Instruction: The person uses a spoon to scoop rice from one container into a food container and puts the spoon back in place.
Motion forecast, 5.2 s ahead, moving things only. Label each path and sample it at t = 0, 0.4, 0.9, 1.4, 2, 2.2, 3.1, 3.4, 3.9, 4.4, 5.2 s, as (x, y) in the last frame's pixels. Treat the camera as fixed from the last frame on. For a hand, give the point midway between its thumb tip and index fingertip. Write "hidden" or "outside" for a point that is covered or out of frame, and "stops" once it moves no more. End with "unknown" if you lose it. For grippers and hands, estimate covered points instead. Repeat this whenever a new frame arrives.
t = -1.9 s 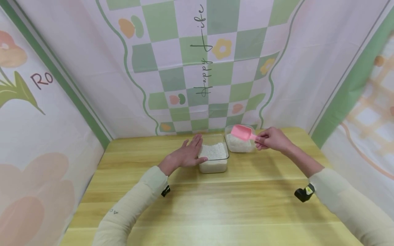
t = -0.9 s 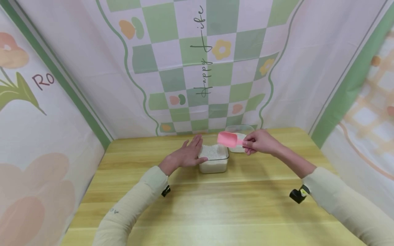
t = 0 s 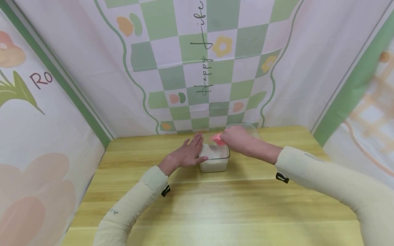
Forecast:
pink plastic scoop: (219, 139) (219, 148) (217, 152) (214, 150) (217, 146) (218, 145) (224, 140) (228, 139) (239, 134) (245, 133) (247, 132)
right hand: (238, 141) (235, 147) (229, 152) (233, 151) (238, 149) (239, 149) (246, 145) (250, 144) (259, 140) (264, 137) (264, 136)

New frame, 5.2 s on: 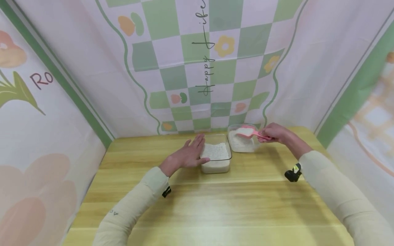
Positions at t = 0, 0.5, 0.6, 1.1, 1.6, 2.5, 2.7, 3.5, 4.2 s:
pink plastic scoop: (249, 133) (250, 134) (250, 135) (250, 136) (251, 137) (247, 132) (242, 132) (218, 142) (214, 147)
right hand: (267, 137) (269, 138) (269, 138) (270, 139) (271, 139) (269, 135) (264, 136) (237, 141) (228, 146)

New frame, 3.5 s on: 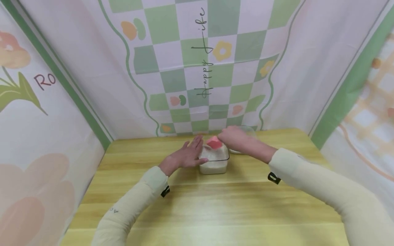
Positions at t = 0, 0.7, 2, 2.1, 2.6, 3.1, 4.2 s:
pink plastic scoop: (215, 142) (212, 148) (214, 150) (215, 150) (218, 147) (221, 144) (242, 136)
right hand: (234, 141) (226, 147) (234, 150) (235, 150) (239, 150) (243, 147) (263, 140)

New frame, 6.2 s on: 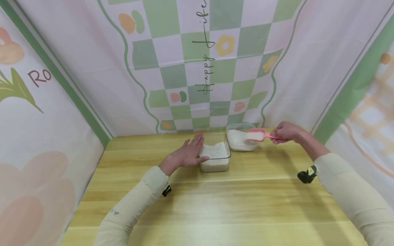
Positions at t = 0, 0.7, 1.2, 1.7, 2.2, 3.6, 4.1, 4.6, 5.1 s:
pink plastic scoop: (259, 135) (262, 134) (262, 133) (261, 133) (253, 132) (218, 150) (217, 153) (218, 152) (215, 149)
right hand: (279, 138) (282, 137) (283, 137) (281, 135) (274, 136) (231, 145) (233, 151) (231, 152) (235, 150)

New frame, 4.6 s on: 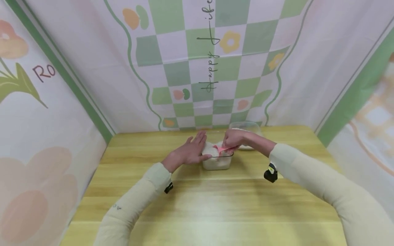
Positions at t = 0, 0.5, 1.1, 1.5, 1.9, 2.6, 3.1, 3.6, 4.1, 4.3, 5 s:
pink plastic scoop: (220, 150) (218, 147) (221, 145) (223, 143) (225, 141) (233, 138) (245, 134) (256, 132) (259, 133) (259, 134) (265, 132)
right hand: (234, 150) (238, 148) (243, 148) (244, 147) (247, 146) (256, 142) (268, 140) (278, 138) (281, 136) (281, 136) (287, 135)

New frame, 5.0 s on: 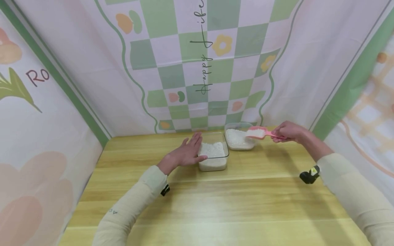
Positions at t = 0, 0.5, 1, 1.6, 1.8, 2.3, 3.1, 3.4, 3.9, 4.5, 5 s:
pink plastic scoop: (260, 133) (263, 132) (261, 129) (259, 127) (257, 126) (253, 124) (219, 138) (212, 140) (207, 145) (212, 150) (215, 149)
right hand: (281, 135) (283, 135) (280, 132) (275, 130) (274, 129) (272, 128) (240, 138) (230, 139) (222, 144) (228, 148) (228, 149)

